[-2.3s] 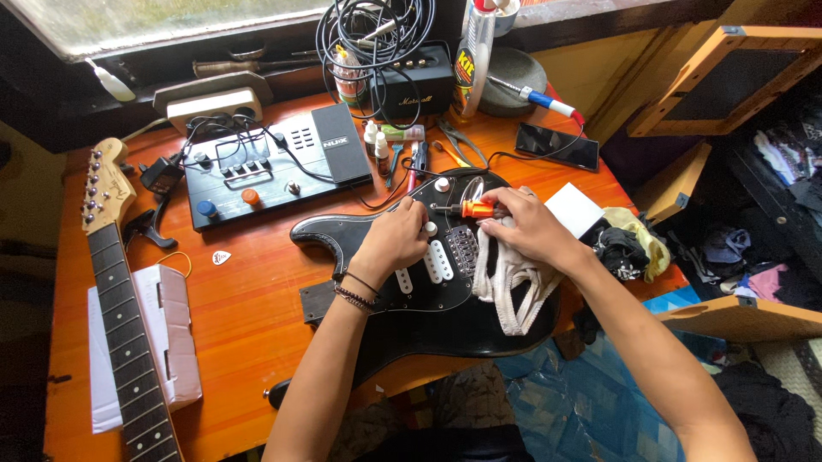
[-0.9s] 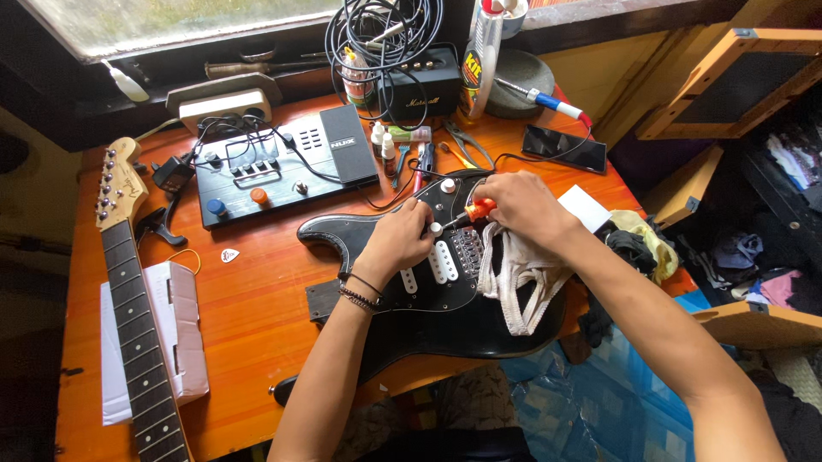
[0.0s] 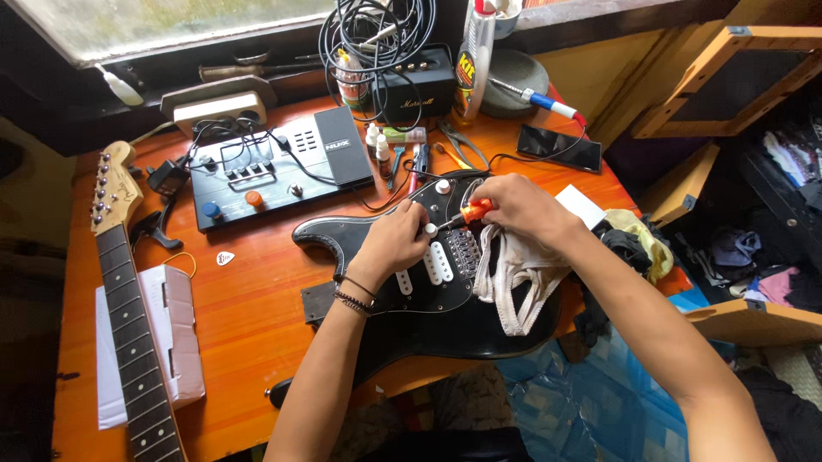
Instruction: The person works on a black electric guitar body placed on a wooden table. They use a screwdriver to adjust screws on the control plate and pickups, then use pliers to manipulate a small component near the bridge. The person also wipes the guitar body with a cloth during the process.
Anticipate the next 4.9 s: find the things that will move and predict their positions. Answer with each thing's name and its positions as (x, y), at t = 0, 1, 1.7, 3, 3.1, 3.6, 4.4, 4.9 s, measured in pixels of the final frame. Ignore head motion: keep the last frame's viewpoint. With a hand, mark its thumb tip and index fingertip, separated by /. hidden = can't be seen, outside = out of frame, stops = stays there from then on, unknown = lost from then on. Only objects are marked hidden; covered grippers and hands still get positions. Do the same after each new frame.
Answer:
orange-handled screwdriver: (471, 213) (481, 207) (481, 222) (497, 220) (499, 218) (493, 219) (484, 220) hidden
left hand: (427, 237)/(422, 223) (428, 233)/(434, 223) (413, 231)/(423, 214) (406, 222)/(408, 213) stops
right hand: (483, 221)/(470, 201) (489, 219)/(486, 205) (472, 238)/(483, 217) (416, 233)/(446, 225) (418, 232)/(447, 223) (408, 236)/(439, 218) (407, 226)/(423, 217) (417, 237)/(435, 223)

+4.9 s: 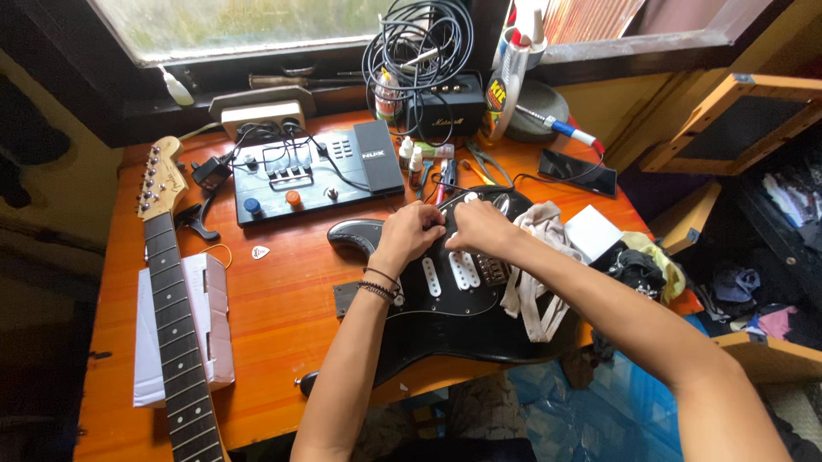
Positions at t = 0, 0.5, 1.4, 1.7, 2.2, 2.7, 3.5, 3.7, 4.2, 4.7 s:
orange-handled screwdriver: hidden hidden hidden (497, 226) (511, 234) (513, 241) (510, 238) (510, 237) (509, 235) (520, 229)
long metal forceps: hidden hidden hidden hidden hidden hidden (341, 60) (343, 54) (324, 49) (323, 10)
left hand: (443, 230)/(440, 224) (443, 232)/(440, 224) (435, 219)/(437, 212) (353, 128)/(357, 122) (337, 70)/(330, 72) (350, 75)/(338, 75) (315, 40)/(317, 56) (314, 27)/(310, 35) (307, 1)/(301, 4) outside
right hand: (448, 243)/(464, 232) (445, 244)/(465, 234) (462, 216)/(465, 205) (494, 233)/(491, 224) (524, 234)/(522, 227) (526, 238)/(528, 233) (522, 236)/(522, 230) (521, 237)/(520, 231) (520, 236)/(519, 231) (540, 212)/(543, 202)

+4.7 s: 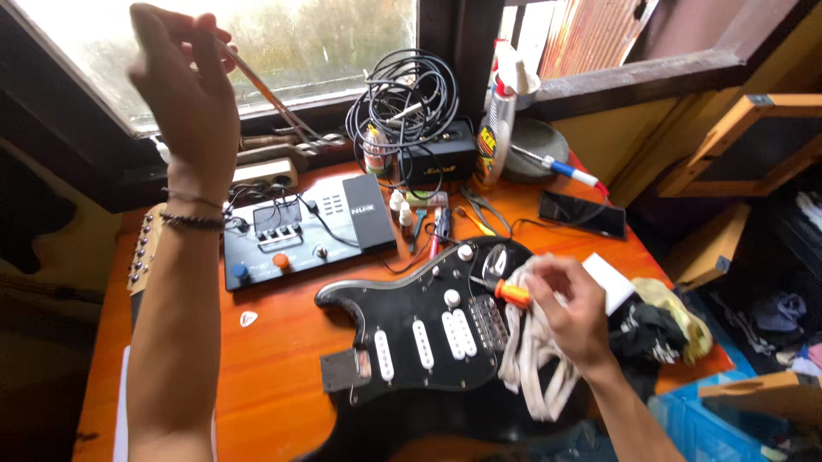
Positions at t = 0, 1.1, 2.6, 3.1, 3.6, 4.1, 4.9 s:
long metal forceps: (267, 95) (483, 300) (521, 314) (527, 314) (524, 315) (529, 309) (527, 293)
left hand: (202, 11)/(195, 23) (404, 237)/(405, 246) (451, 294)/(448, 294) (450, 293)/(449, 291) (443, 287)/(447, 290) (454, 295)/(454, 292) (454, 294)/(452, 289)
right hand: (527, 280)/(531, 268) (538, 353)/(535, 317) (596, 367)/(614, 323) (607, 361)/(620, 325) (612, 360)/(624, 329) (614, 348)/(624, 316) (600, 319)/(602, 288)

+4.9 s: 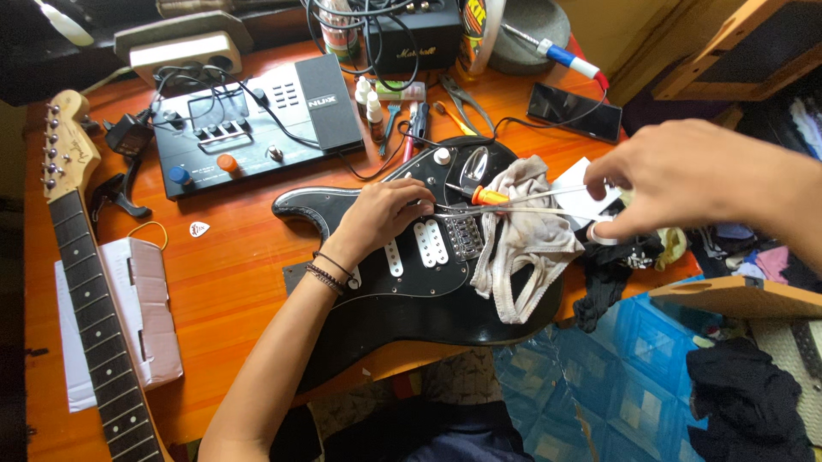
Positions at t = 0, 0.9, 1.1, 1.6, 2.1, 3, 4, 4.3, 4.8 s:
long metal forceps: (514, 205) (512, 219) (508, 216) (506, 222) (506, 223) (508, 231) stops
left hand: (433, 207)/(431, 201) (433, 207)/(431, 203) (431, 208)/(431, 203) (411, 215)/(437, 200) (424, 211)/(433, 200) (428, 206)/(431, 199) (427, 203)/(433, 195) (428, 213)/(433, 197) (444, 238)/(438, 188)
right hand: (591, 232)/(596, 198) (591, 261)/(612, 218) (583, 258)/(599, 207) (584, 271)/(602, 231) (581, 269)/(598, 230) (585, 274)/(595, 258) (578, 276)/(588, 264) (586, 278)/(595, 262) (586, 277)/(593, 259)

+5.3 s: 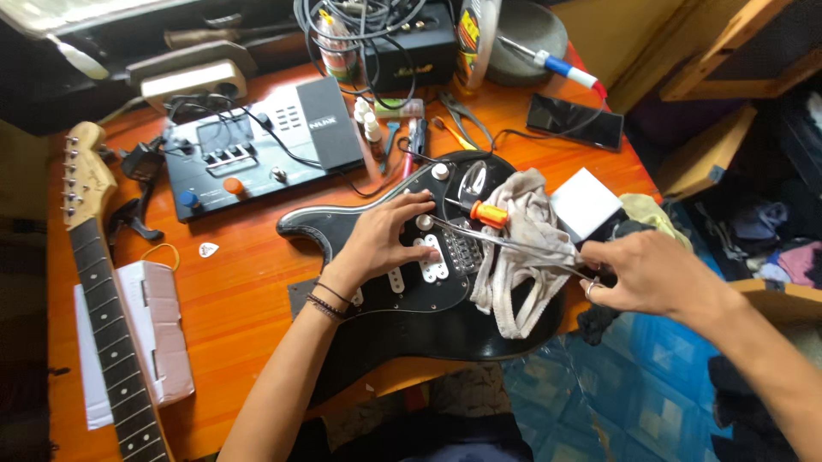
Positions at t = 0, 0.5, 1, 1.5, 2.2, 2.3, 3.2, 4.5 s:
long metal forceps: (507, 244) (512, 240) (526, 196) (301, 69) (306, 32) (305, 27) (302, 30) (281, 33)
left hand: (441, 258)/(435, 204) (425, 234)/(433, 215) (430, 227)/(433, 217) (422, 225)/(424, 215) stops
right hand: (595, 289)/(600, 269) (603, 286)/(614, 254) (597, 253)/(616, 232) (351, 109)/(365, 85) (356, 14)/outside (354, 9)/outside (342, 2)/outside (329, 2)/outside

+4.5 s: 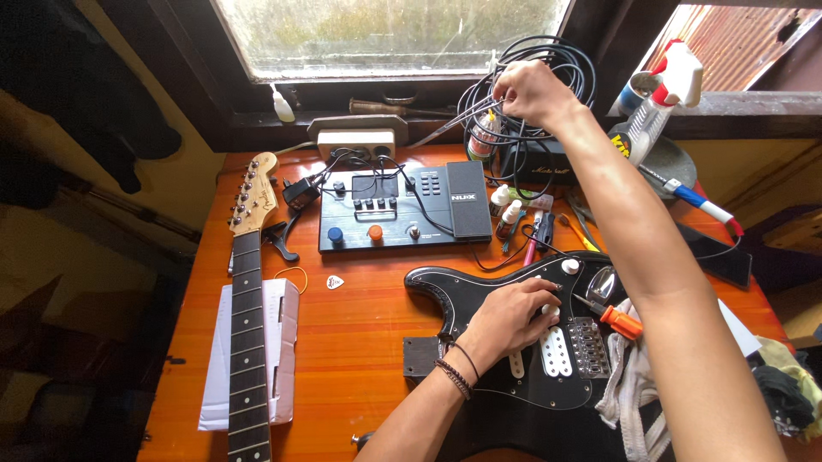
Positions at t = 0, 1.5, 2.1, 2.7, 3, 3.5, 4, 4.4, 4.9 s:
orange-handled screwdriver: (616, 320) (616, 320) (616, 320) (616, 320) (616, 320) (616, 320) (605, 318) (663, 310) (650, 344)
long metal forceps: (456, 121) (475, 142) (472, 143) (465, 149) (466, 149) hidden hidden hidden hidden
off-white cloth rag: (632, 382) (632, 382) (632, 382) (632, 382) (632, 382) (632, 382) (632, 382) (647, 383) (648, 411)
right hand: (506, 106)/(496, 100) (492, 144)/(485, 144) (491, 155)/(483, 152) (487, 153)/(475, 148) (488, 157)/(476, 147) (577, 178)/(572, 179) (613, 346)/(625, 326) (679, 332)/(683, 314) (673, 364)/(669, 353)

